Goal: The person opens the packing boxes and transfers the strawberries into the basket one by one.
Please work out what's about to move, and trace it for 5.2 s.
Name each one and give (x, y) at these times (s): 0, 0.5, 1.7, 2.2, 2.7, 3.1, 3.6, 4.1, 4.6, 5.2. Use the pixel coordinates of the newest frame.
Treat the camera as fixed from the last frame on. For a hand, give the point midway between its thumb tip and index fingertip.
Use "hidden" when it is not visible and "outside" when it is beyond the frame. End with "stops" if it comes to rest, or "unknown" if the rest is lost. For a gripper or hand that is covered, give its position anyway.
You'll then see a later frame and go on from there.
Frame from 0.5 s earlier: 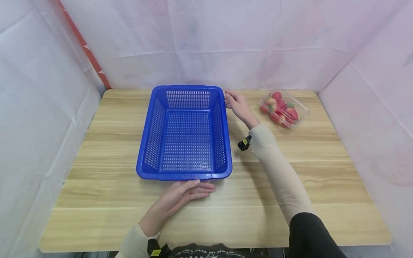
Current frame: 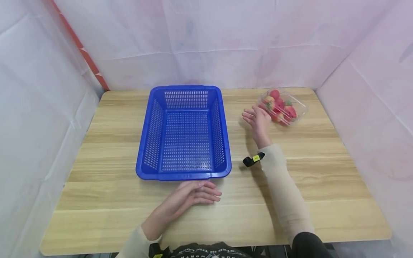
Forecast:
clear plastic strawberry box: (282, 108) (282, 108) (276, 113) (270, 128) (270, 138) stops
small red strawberry: (274, 95) (274, 95) (264, 101) (254, 119) (253, 130) (251, 134) stops
yellow and red strawberry: (269, 100) (269, 100) (262, 109) (255, 127) (255, 139) (254, 144) stops
left hand: (216, 188) (190, 186) (145, 130) (148, 133) (160, 137) (220, 164) (265, 196) (256, 162) (257, 153) (257, 153)
right hand: (260, 105) (275, 111) (281, 121) (282, 143) (283, 157) (278, 155) (258, 153) (258, 154) (258, 154) (261, 154)

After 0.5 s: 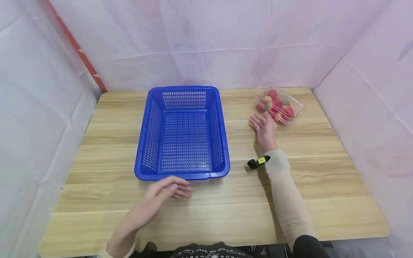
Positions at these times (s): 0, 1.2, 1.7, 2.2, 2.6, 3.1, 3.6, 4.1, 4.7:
clear plastic strawberry box: (279, 107) (274, 112) (268, 128) (268, 138) stops
small red strawberry: (272, 94) (262, 101) (252, 118) (251, 129) (249, 134) stops
yellow and red strawberry: (267, 100) (259, 109) (252, 127) (253, 139) (252, 144) stops
left hand: (189, 187) (144, 131) (146, 133) (158, 138) (218, 164) (263, 195) (255, 162) (255, 152) (256, 153)
right hand: (273, 111) (279, 121) (280, 142) (281, 156) (276, 154) (256, 153) (256, 154) (256, 153) (259, 154)

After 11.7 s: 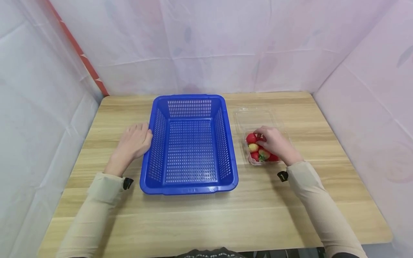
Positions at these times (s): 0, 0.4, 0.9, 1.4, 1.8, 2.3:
small red strawberry: (251, 138) (252, 138) (253, 137) (245, 124) (222, 114) (197, 109)
right hand: (263, 140) (264, 139) (265, 138) (256, 126) (232, 114) (205, 108)

